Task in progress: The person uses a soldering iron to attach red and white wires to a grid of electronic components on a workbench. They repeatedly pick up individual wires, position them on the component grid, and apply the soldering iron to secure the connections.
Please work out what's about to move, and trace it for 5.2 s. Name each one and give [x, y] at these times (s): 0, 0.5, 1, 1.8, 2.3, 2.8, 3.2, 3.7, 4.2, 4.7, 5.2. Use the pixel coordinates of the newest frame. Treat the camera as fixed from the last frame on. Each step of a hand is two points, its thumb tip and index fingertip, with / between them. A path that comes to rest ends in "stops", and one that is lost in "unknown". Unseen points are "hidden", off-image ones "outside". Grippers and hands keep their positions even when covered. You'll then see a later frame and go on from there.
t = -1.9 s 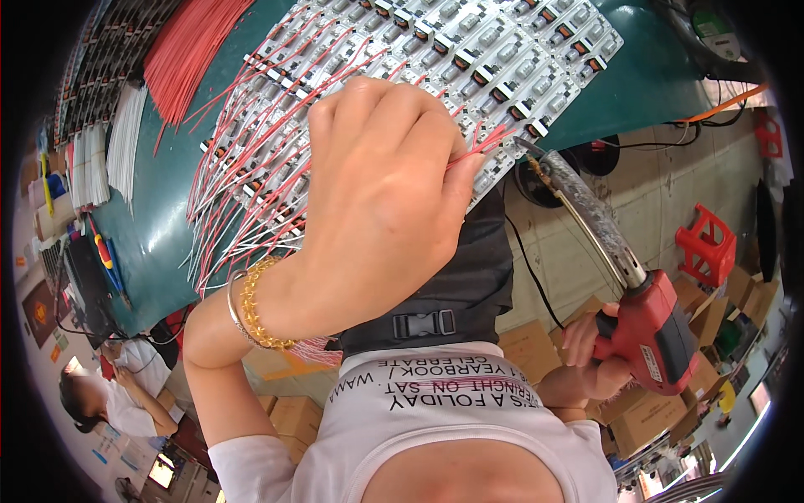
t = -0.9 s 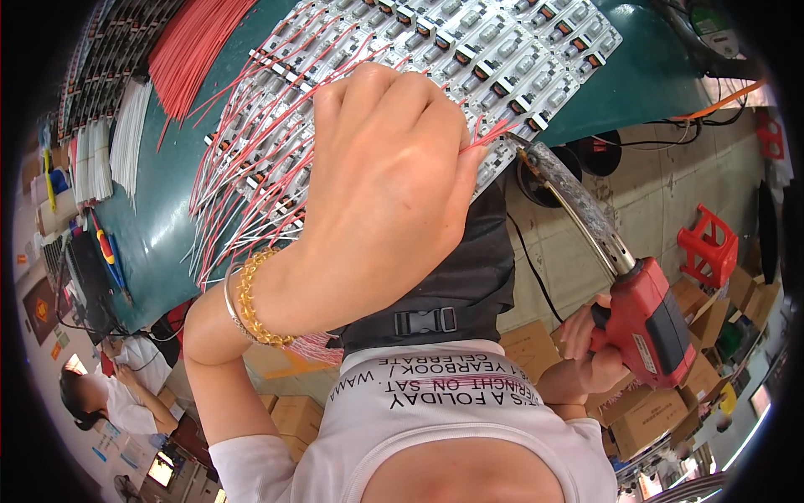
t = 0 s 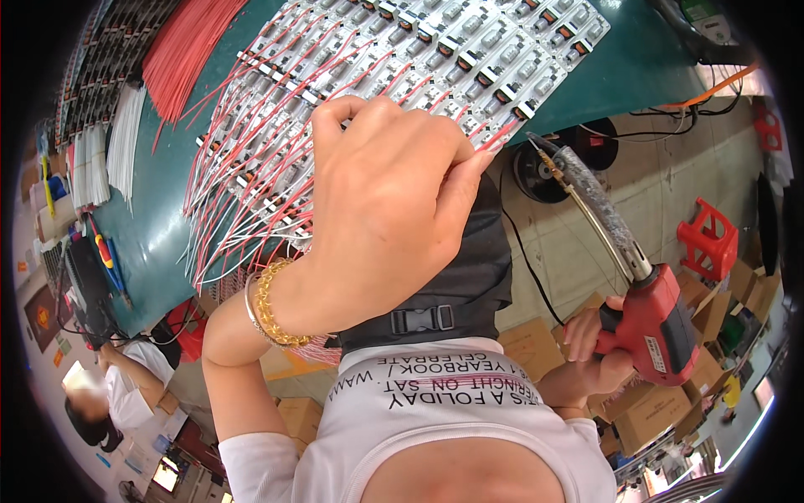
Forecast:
red soldering gun: [648, 302] [620, 311] [638, 300] [724, 298] [756, 200] hidden [758, 179] [741, 191] [559, 42] [475, 24] [521, 50]
circuit board grid panel: [396, 75] [396, 75] [396, 75] [388, 104] [342, 128] stops
small bunch of red wires: [495, 138] [487, 152] [491, 157] hidden hidden hidden hidden hidden hidden hidden hidden
small bunch of white wires: hidden hidden hidden hidden hidden hidden [116, 106] [79, 151] [264, 72] [276, 76] [277, 74]
left hand: [468, 159]/[461, 166] [463, 170]/[455, 178] [458, 177]/[455, 184] [351, 99]/[326, 70] [255, 102]/[239, 79] [143, 93]/[138, 94] [112, 111]/[110, 110] [137, 124]/[132, 130] [249, 51]/[242, 55] [264, 56]/[257, 67] [262, 55]/[257, 63]
right hand: [628, 369]/[615, 287] [597, 370]/[595, 303] [607, 365]/[603, 276] [652, 382]/[707, 273] [714, 307]/[737, 191] [731, 336]/[760, 171] [719, 288]/[718, 159] [698, 300]/[696, 171] [567, 250]/[547, 94] [490, 152]/[491, 119] [493, 219]/[523, 116]

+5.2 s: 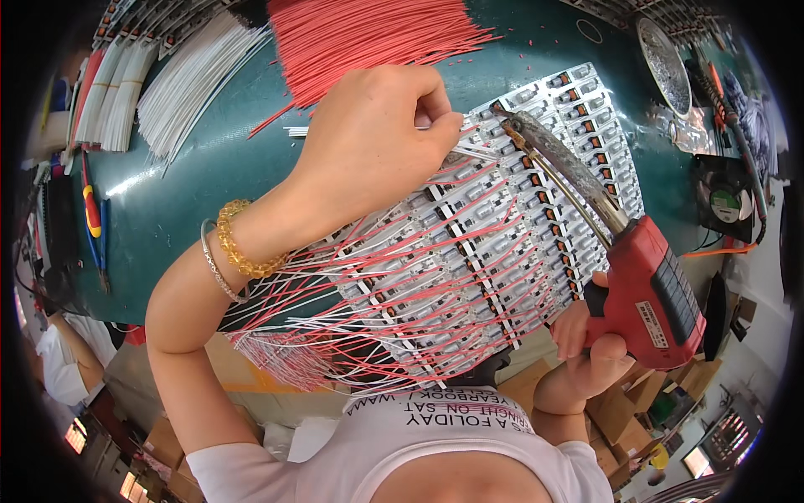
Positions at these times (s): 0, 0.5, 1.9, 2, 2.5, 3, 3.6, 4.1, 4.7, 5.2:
red soldering gun: [637, 251] [643, 267] [630, 278] [622, 275] [630, 278] [622, 270] [628, 269] [628, 279] [634, 297] [634, 294]
small bunch of white wires: [455, 148] [430, 146] [477, 163] [479, 164] [478, 167] [473, 173] [477, 178] [482, 180] [473, 188] [467, 177]
left hand: [450, 120]/[432, 119] [445, 136]/[434, 130] [456, 159]/[452, 159] [457, 156]/[451, 158] [460, 152]/[449, 157] [457, 151]/[447, 151] [460, 155]/[449, 156] [463, 154]/[452, 155] [466, 168]/[462, 156] [460, 154]/[443, 145]
right hand: [618, 347]/[606, 268] [622, 359]/[609, 280] [616, 364]/[598, 290] [611, 361]/[593, 293] [613, 361]/[597, 294] [611, 353]/[592, 292] [612, 357]/[591, 288] [606, 365]/[592, 289] [612, 383]/[599, 297] [612, 378]/[596, 294]

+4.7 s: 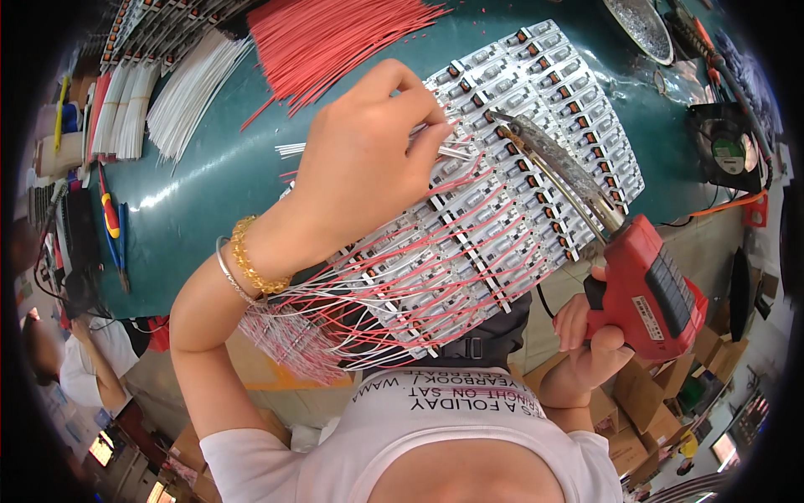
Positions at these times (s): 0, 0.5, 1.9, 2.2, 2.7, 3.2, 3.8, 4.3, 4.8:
red soldering gun: [634, 249] [633, 245] [622, 252] [628, 253] [640, 262] [620, 260] [633, 269] [638, 281] [622, 275]
small bunch of white wires: [446, 150] [439, 140] [412, 139] [411, 138] [458, 173] [468, 161] [447, 163] [473, 176] [455, 173]
left hand: [436, 131]/[430, 121] [430, 121]/[413, 114] [434, 135]/[419, 127] [432, 130]/[419, 121] [441, 159]/[433, 153] [447, 152]/[435, 151] [447, 152]/[436, 151] [455, 168]/[448, 159] [457, 165]/[449, 161]
right hand: [618, 343]/[600, 256] [616, 337]/[596, 253] [603, 336]/[589, 271] [607, 344]/[593, 260] [622, 344]/[602, 267] [609, 343]/[590, 279] [614, 353]/[598, 274] [620, 358]/[606, 281] [612, 354]/[591, 294]

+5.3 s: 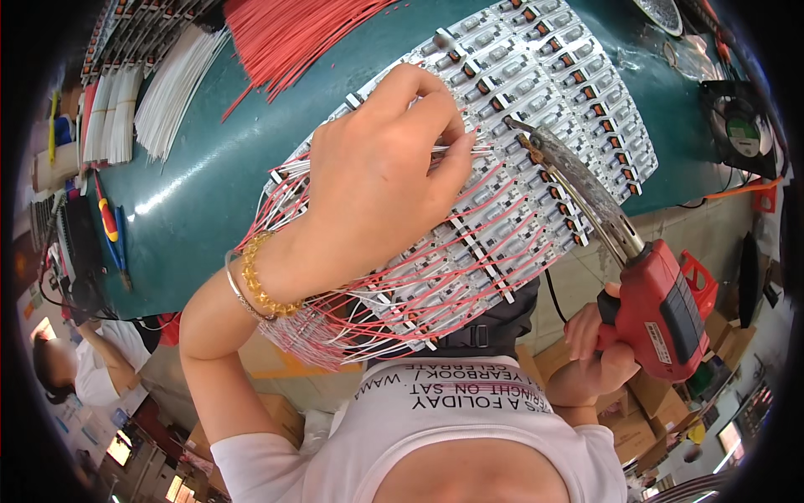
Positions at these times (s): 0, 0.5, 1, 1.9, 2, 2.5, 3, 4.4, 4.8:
red soldering gun: [649, 274] [651, 283] [640, 279] [652, 288] [652, 289] [631, 289] [638, 295] [644, 299] [656, 309]
small bunch of white wires: [442, 152] [454, 166] [490, 162] [487, 172] [486, 172] [466, 178] [467, 179] [478, 164] hidden
left hand: [453, 142]/[443, 137] [466, 162]/[461, 154] [462, 161]/[461, 159] [456, 170]/[457, 162] [459, 171]/[459, 162] [470, 174]/[466, 168] [468, 172]/[467, 167] [451, 168]/[454, 158] [200, 212]/[191, 209]
right hand: [629, 360]/[615, 271] [632, 365]/[617, 278] [620, 361]/[608, 291] [630, 369]/[615, 284] [633, 369]/[616, 285] [615, 374]/[601, 301] [620, 371]/[608, 298] [623, 378]/[613, 294] [633, 382]/[616, 296]

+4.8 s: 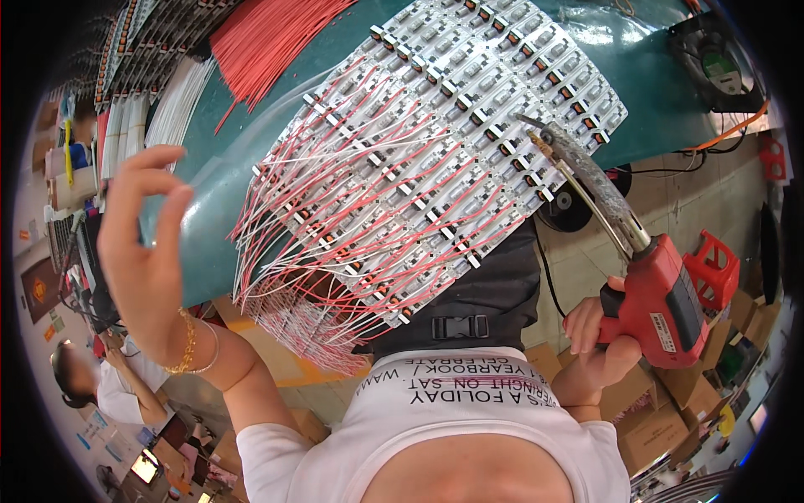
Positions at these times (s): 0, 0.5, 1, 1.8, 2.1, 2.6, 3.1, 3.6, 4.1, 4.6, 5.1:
red soldering gun: [653, 268] [638, 276] [616, 274] [667, 258] [669, 259] [675, 264] [654, 298] [626, 288] [644, 294] [639, 304] [632, 309]
small bunch of white wires: hidden hidden hidden hidden [205, 77] [264, 91] [467, 165] [469, 167] [465, 167] [472, 191] [473, 189]
left hand: [195, 189]/[187, 186] [445, 167]/[436, 166] [437, 167]/[431, 168] [235, 89]/[221, 74] [198, 87]/[192, 90] [248, 118]/[250, 123] [459, 175]/[442, 187] [465, 177]/[449, 186] [465, 174]/[446, 183] [458, 200]/[448, 209] [462, 198]/[452, 207]
right hand: [634, 353]/[610, 262] [626, 358]/[604, 274] [604, 354]/[587, 288] [643, 336]/[630, 258] [645, 333]/[634, 255] [649, 335]/[639, 260] [629, 382]/[617, 289] [604, 366]/[597, 297] [614, 370]/[611, 282] [618, 376]/[606, 294] [602, 377]/[592, 306]

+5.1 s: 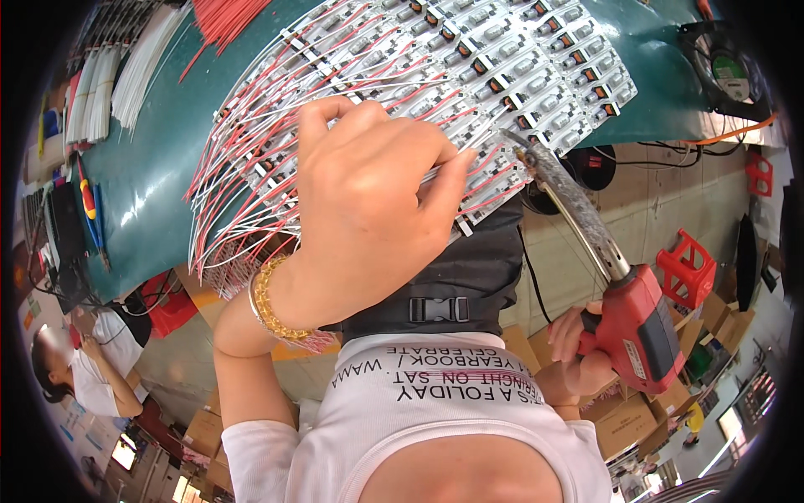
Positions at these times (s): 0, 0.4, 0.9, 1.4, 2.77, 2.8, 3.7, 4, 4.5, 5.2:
red soldering gun: [631, 298] [638, 296] [623, 300] [659, 322] [645, 303] [648, 302] [635, 18] [626, 20] [623, 22] [646, 40]
small bunch of white wires: [467, 148] [467, 142] [477, 169] [479, 168] [486, 206] [491, 205] outside outside stops
left hand: [453, 159]/[441, 168] [452, 156]/[440, 163] [460, 178]/[453, 178] [466, 171]/[462, 173] [457, 210]/[465, 205] [458, 211]/[467, 206] outside outside stops
right hand: [599, 370]/[586, 291] [610, 371]/[597, 280] [600, 370]/[588, 303] [630, 350]/[612, 300] [613, 374]/[604, 286] [615, 372]/[606, 282] [676, 88]/[625, 69] [668, 82]/[618, 81] [657, 85]/[616, 84] [673, 118]/[639, 91]

